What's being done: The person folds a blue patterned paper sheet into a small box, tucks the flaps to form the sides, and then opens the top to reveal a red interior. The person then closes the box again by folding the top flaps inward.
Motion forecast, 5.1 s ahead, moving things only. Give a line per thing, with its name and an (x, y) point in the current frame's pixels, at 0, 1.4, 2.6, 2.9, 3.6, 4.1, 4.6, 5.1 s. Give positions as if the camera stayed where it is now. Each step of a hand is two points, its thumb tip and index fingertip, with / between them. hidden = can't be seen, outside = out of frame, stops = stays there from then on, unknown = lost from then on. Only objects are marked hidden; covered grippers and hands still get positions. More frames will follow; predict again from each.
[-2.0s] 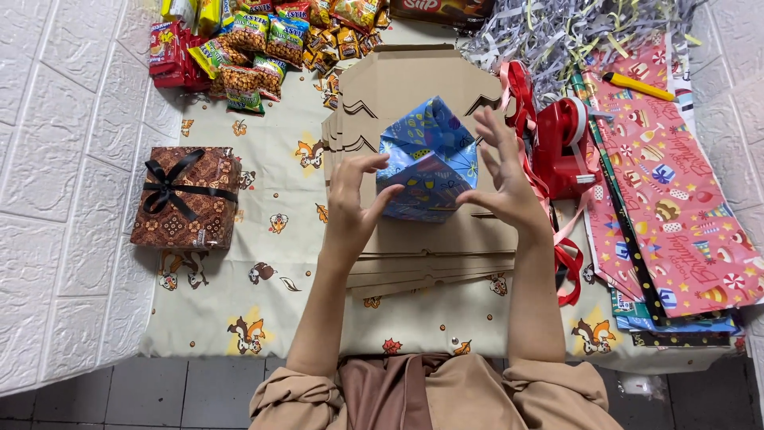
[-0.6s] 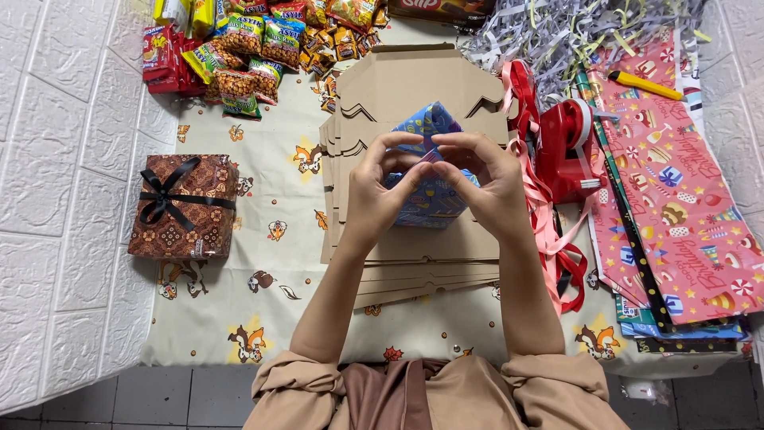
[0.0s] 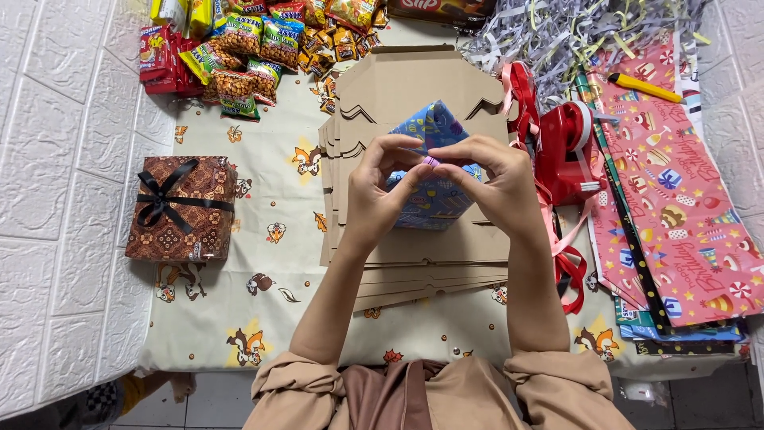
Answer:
left hand: (431, 167)/(419, 142) (432, 156)/(428, 153) (412, 156)/(390, 113) (417, 160)/(405, 123) (411, 168)/(419, 154) (412, 170)/(418, 158) (407, 168)/(414, 156) (401, 165)/(403, 157)
right hand: (438, 167)/(433, 151) (439, 155)/(438, 150) (436, 154)/(451, 155) (437, 153)/(475, 140) (447, 161)/(426, 152) (452, 191)/(455, 175) (481, 151)/(475, 124) (462, 201)/(446, 182)

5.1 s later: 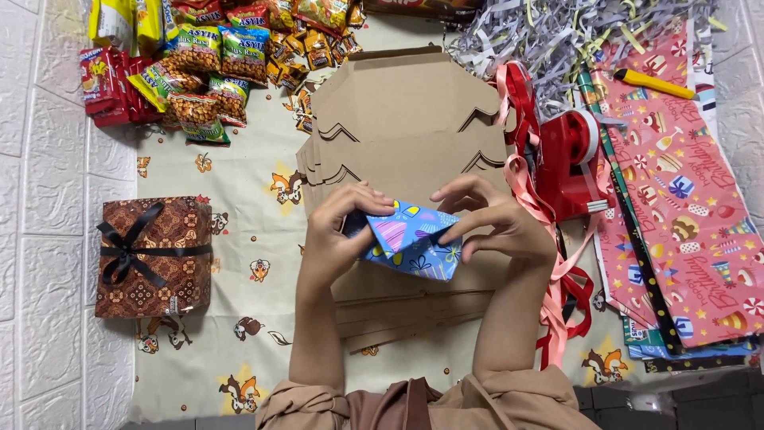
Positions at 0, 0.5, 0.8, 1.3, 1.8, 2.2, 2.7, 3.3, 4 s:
box wrapped in blue patterned paper: (409, 239) (406, 240) (407, 239) (406, 240) (406, 240) (409, 239) (423, 228) (417, 229) (424, 227)
left hand: (390, 221)/(391, 214) (387, 220)/(388, 216) (389, 221)/(390, 214) (387, 221)/(386, 215) (386, 221)/(385, 215) (389, 221)/(390, 214) (396, 217)/(403, 212) (399, 220)/(403, 217) (370, 219)/(401, 228)
right hand: (461, 261)/(442, 240) (451, 251)/(441, 248) (456, 232)/(451, 205) (463, 234)/(458, 235) (453, 246)/(448, 243) (453, 265)/(457, 259) (471, 220)/(466, 207) (433, 219)/(419, 218) (440, 219)/(417, 227)

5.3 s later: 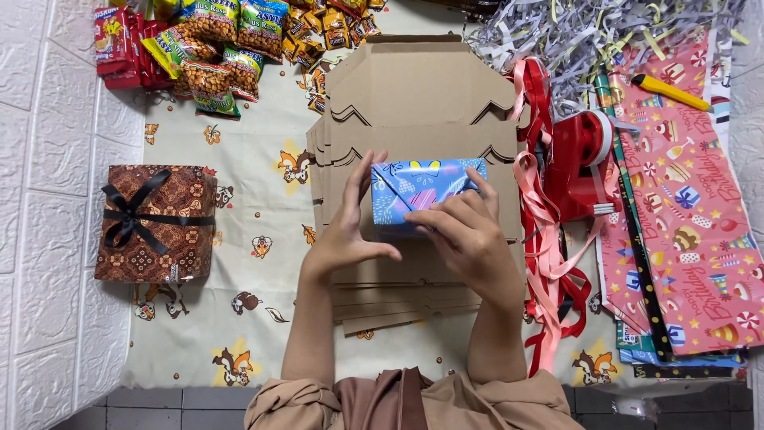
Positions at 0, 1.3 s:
box wrapped in blue patterned paper: (427, 196) (429, 240)
left hand: (405, 265)/(368, 154) (419, 269)/(376, 203)
right hand: (419, 224)/(411, 215) (431, 247)/(429, 241)

